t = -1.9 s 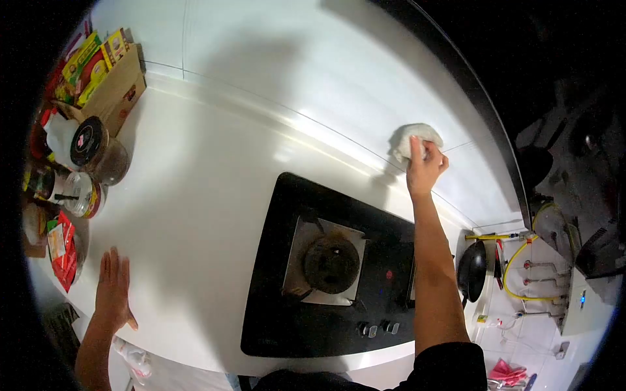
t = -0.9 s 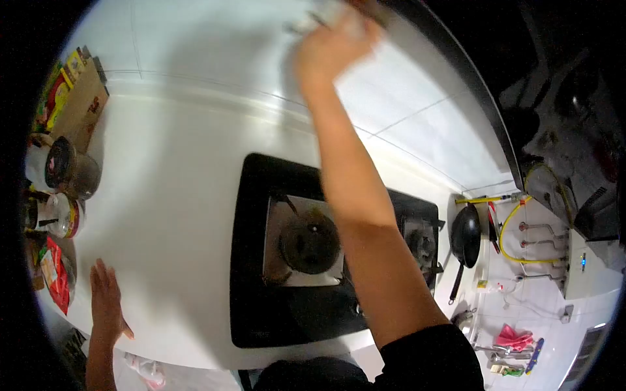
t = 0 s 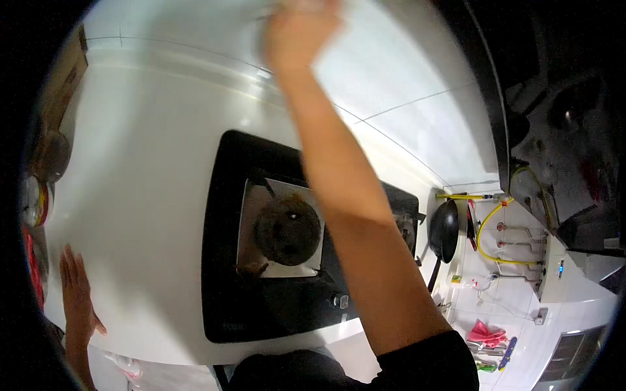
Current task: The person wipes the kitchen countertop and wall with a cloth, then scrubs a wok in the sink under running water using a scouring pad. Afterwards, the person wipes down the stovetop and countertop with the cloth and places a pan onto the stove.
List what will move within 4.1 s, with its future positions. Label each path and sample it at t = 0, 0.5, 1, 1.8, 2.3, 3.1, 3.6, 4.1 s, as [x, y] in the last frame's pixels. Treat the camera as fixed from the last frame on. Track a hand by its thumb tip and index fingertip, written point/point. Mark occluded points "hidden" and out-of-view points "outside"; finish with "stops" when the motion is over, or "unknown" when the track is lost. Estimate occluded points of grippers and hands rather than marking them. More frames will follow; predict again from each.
white cleaning cloth: [303, 6] [403, 122] [285, 79] [336, 105] [408, 157] [385, 147] [419, 168] [382, 128]
left hand: [110, 336]/[71, 257] [106, 334]/[72, 257] [110, 337]/[72, 256] [165, 318]/[128, 248] [186, 322]/[149, 254] [185, 324]/[145, 251] [188, 323]/[145, 253] [190, 325]/[146, 250]
right hand: [306, 3]/outside [397, 134]/[407, 116] [279, 95]/[257, 81] [338, 124]/[322, 109] [410, 166]/[401, 157] [388, 156]/[384, 149] [418, 177]/[418, 170] [380, 139]/[373, 126]

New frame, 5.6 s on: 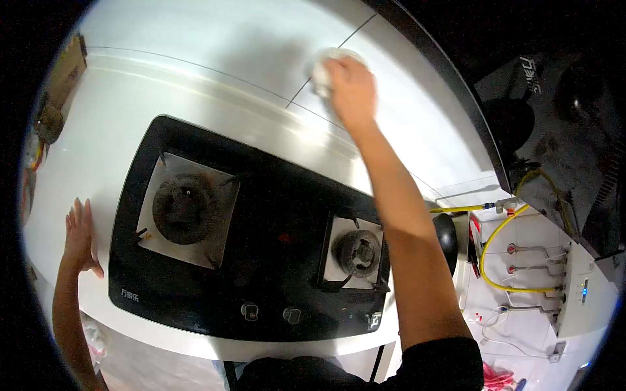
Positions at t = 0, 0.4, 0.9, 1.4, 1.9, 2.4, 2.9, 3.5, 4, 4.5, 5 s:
white cleaning cloth: [335, 70] [404, 104] [430, 99] [374, 119] [289, 104] [408, 172] [437, 299] [330, 339] [336, 344] stops
left hand: [101, 280]/[81, 202] [102, 280]/[82, 203] [100, 280]/[82, 201] [99, 280]/[82, 200] [98, 279]/[82, 200] [100, 278]/[83, 198] [95, 264]/[88, 192] [132, 334]/[106, 310] outside outside [432, 389]/[440, 383]
right hand: [336, 78]/[329, 65] [394, 104]/[413, 96] [429, 104]/[447, 99] [377, 118]/[374, 112] [286, 117]/[277, 103] [409, 180]/[405, 170] [461, 312]/[461, 292] [322, 361]/[349, 355] outside [426, 387]/[427, 387] outside/[437, 390]

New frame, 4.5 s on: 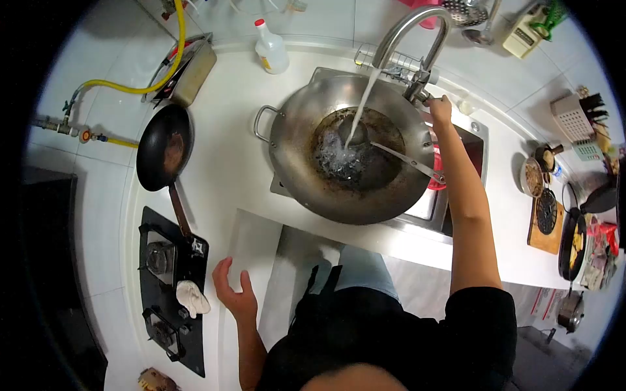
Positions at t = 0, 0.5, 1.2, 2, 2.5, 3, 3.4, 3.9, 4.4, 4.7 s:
long-handled metal ladle: [393, 153] [393, 153] [388, 153] [432, 158] [441, 200] [433, 190] stops
silver mesh dishcloth: [394, 70] [394, 70] [394, 70] [394, 70] [394, 70] [394, 70] [400, 91] [407, 119] [399, 84] [394, 67]
left hand: [243, 273]/[230, 260] [286, 194]/[280, 172] [268, 191]/[262, 174] [265, 190]/[260, 175] [257, 146]/[244, 139] [257, 128]/[256, 129] [258, 124]/[261, 127] [262, 111]/[265, 116] stops
right hand: [429, 102]/[437, 97] [432, 101]/[437, 89] [419, 164]/[418, 178] [457, 232]/[458, 224] [452, 222]/[454, 221] [466, 165]/[467, 153] [388, 63]/[392, 63] [407, 124]/[409, 118] [398, 78]/[387, 66] [478, 132]/[473, 121]

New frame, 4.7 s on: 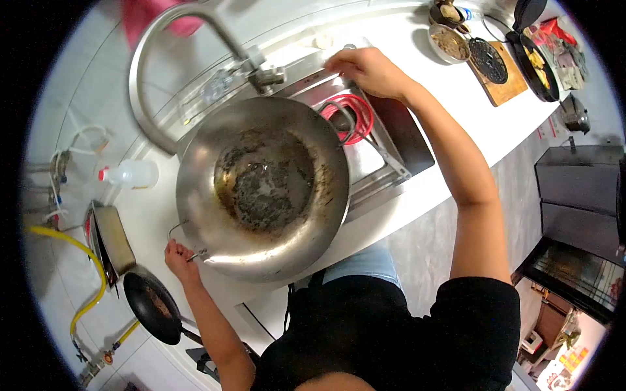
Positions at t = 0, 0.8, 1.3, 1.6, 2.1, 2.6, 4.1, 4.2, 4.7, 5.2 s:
large steel wok: [262, 189] [252, 191] [261, 190] [263, 187] [257, 193] [249, 198] [238, 200] stops
steel wool scouring pad: hidden hidden hidden [348, 162] [302, 177] [269, 188] [268, 205] [271, 189] [200, 167] [252, 205]
left hand: [171, 240]/[175, 239] [166, 240]/[175, 240] [167, 241]/[176, 241] [169, 239]/[177, 239] [169, 240]/[176, 237] [159, 239]/[166, 234] [157, 237]/[162, 230] stops
right hand: [342, 69]/[326, 64] [305, 151]/[287, 150] [315, 169]/[302, 166] [353, 164]/[339, 162] [334, 177]/[303, 178] [283, 193]/[270, 188] [281, 203]/[262, 202] [284, 186]/[268, 182] [208, 177]/[199, 165] [266, 211]/[245, 205]

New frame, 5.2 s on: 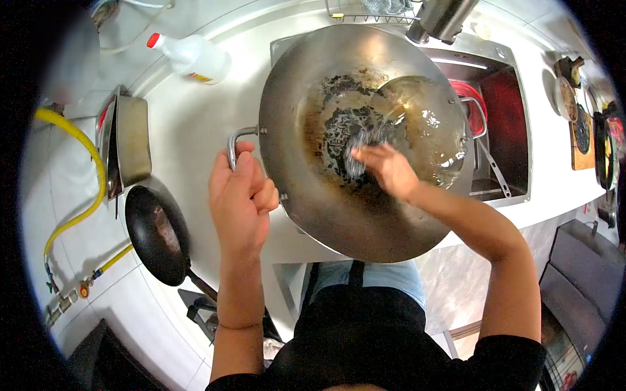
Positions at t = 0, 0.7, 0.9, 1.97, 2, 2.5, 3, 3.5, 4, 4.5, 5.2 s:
large steel wok: [366, 143] [368, 147] [375, 153] [377, 143] [377, 143] [385, 151] [393, 162] [394, 165] [388, 161] [395, 166] [390, 154]
steel wool scouring pad: [363, 153] [290, 123] [315, 203] [329, 68] [317, 72] [410, 72] [340, 104] [376, 234] [441, 146] [348, 226] [434, 144]
right hand: [376, 167]/[355, 151] [292, 146]/[285, 117] [329, 224]/[308, 197] [317, 100]/[322, 61] [307, 107]/[310, 65] [384, 93]/[397, 65] [317, 128]/[328, 94] [379, 264]/[365, 227] [430, 172]/[429, 147] [351, 259]/[339, 214] [421, 163]/[422, 134]

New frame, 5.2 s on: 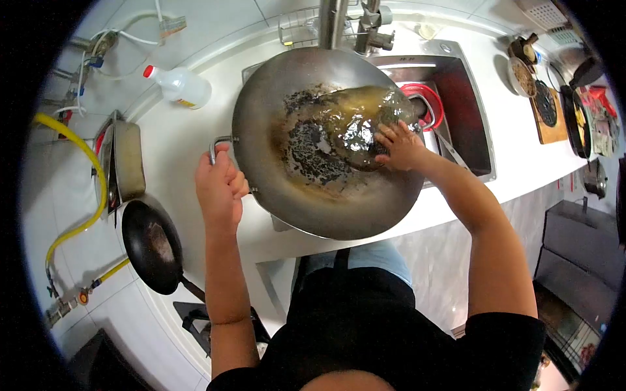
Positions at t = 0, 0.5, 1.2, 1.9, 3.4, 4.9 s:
steel wool scouring pad: [387, 140] [382, 111] [379, 168] [308, 79] [321, 77] [316, 87]
right hand: [377, 157]/[377, 133] [377, 152]/[374, 125] [374, 199]/[371, 173] [281, 102]/[298, 77] [298, 104]/[309, 78] [322, 126]/[310, 101]

